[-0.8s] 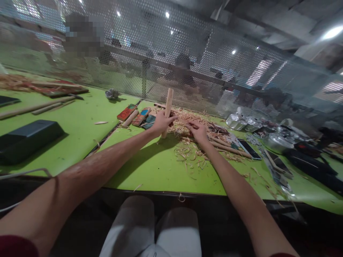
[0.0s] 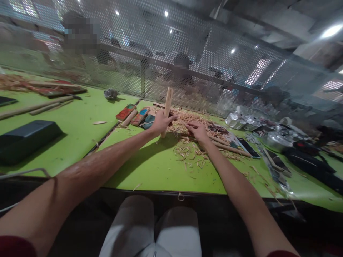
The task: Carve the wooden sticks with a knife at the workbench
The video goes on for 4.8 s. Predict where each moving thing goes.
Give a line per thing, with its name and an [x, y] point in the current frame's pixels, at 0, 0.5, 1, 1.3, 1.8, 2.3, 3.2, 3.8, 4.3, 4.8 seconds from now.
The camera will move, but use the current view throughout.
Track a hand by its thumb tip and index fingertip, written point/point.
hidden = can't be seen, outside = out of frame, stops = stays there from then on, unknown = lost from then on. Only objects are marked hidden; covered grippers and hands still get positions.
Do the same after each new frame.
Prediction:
pale flat wooden stick: [167, 112] [168, 112] [170, 112] [170, 111] [169, 111] [170, 111] [177, 113] [178, 115] [179, 116] [184, 123]
carving knife: hidden hidden hidden hidden [191, 122] [188, 122] [182, 121] [183, 123] [182, 122] [211, 120]
left hand: [178, 116]/[173, 118] [175, 114]/[173, 115] [177, 115]/[173, 117] [176, 115]/[172, 117] [174, 116]/[171, 117] [175, 117]/[172, 116] [175, 125]/[175, 121] [176, 127]/[176, 124] [176, 127]/[177, 125] [182, 133]/[182, 131]
right hand: [184, 125]/[185, 125] [191, 126]/[191, 125] [192, 130]/[190, 128] [193, 135]/[189, 135] [195, 126]/[191, 125] unknown

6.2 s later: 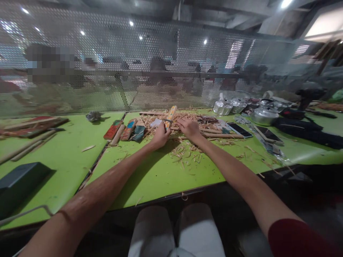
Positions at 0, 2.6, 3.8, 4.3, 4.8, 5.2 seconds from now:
pale flat wooden stick: [168, 123] [161, 117] [164, 117] [166, 118] [168, 113] [176, 125]
carving knife: [175, 123] [197, 117] [197, 114] [193, 116] [189, 116] [186, 116]
left hand: [169, 129]/[167, 130] [166, 127]/[161, 122] [167, 129]/[164, 124] [169, 129]/[165, 125] [164, 121]/[162, 120] [169, 125]/[170, 121]
right hand: [177, 122]/[177, 122] [195, 117]/[198, 122] [197, 117]/[197, 119] [195, 119]/[194, 117] unknown

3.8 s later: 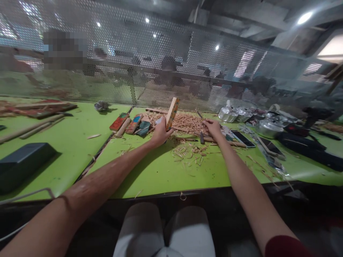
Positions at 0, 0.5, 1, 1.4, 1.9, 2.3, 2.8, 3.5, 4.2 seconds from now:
pale flat wooden stick: [171, 117] [173, 118] [175, 113] [182, 126] [176, 130] [179, 129] [175, 129] [173, 130] [177, 132]
carving knife: [203, 119] [198, 120] [195, 119] [192, 119] [188, 119] [188, 119] [186, 125] [180, 129] [183, 127]
left hand: [172, 129]/[169, 123] [174, 129]/[171, 124] [170, 121]/[169, 120] [174, 126]/[176, 121] [175, 131]/[178, 124] [174, 128]/[179, 126] [179, 129]/[175, 123] [177, 134]/[178, 129] [182, 137]/[182, 126]

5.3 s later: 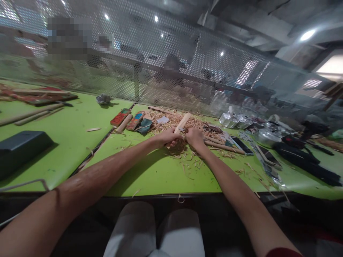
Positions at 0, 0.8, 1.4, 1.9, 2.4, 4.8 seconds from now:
pale flat wooden stick: [179, 128] [179, 127] [181, 129] [189, 133] [180, 127] [180, 126]
carving knife: [184, 131] [198, 126] [184, 132] [208, 127] [183, 132] [196, 127]
left hand: [184, 139]/[179, 136] [183, 139]/[179, 135] [183, 140]/[182, 138] [190, 146]/[189, 142] [183, 139]/[181, 137] [183, 138]/[182, 136]
right hand: [188, 133]/[189, 133] [195, 125]/[195, 129] [188, 132]/[189, 132] [211, 125]/[211, 129] [186, 134]/[187, 133] [195, 127]/[194, 130]

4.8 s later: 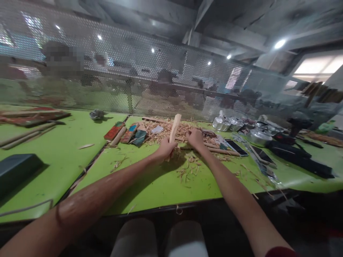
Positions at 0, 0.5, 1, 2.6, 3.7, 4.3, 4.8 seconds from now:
pale flat wooden stick: [174, 133] [175, 136] [175, 137] [186, 140] [178, 140] [178, 140] [189, 151]
carving knife: [189, 133] [178, 139] hidden hidden [182, 136] [193, 135] [202, 135]
left hand: [177, 145]/[176, 143] [177, 148]/[176, 145] [178, 148]/[177, 146] [188, 155]/[187, 151] [181, 151]/[179, 149] [181, 151]/[178, 150] [185, 161]/[183, 156]
right hand: [188, 133]/[188, 135] [182, 138]/[183, 138] unknown

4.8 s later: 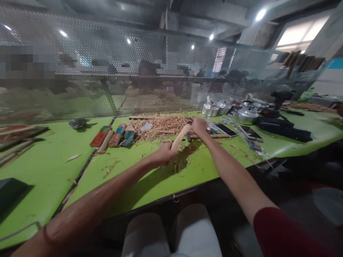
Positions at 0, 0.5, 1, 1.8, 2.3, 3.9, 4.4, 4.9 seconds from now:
pale flat wooden stick: [178, 141] [164, 129] [162, 132] [161, 130] [163, 129] [161, 127] [162, 131] [166, 129]
carving knife: [191, 122] [169, 126] [165, 129] [165, 134] [169, 127] [183, 116] [184, 116] [186, 117]
left hand: [176, 150]/[174, 146] [168, 140]/[165, 140] [169, 142]/[165, 142] [168, 142]/[162, 139] [171, 144]/[164, 138] [168, 142]/[161, 139] [168, 144]/[161, 140] [171, 146]/[164, 143]
right hand: [191, 122]/[192, 122] [171, 129]/[174, 127] [174, 128]/[173, 128] [167, 131]/[168, 131] [173, 127]/[173, 127] [184, 120]/[185, 121] unknown

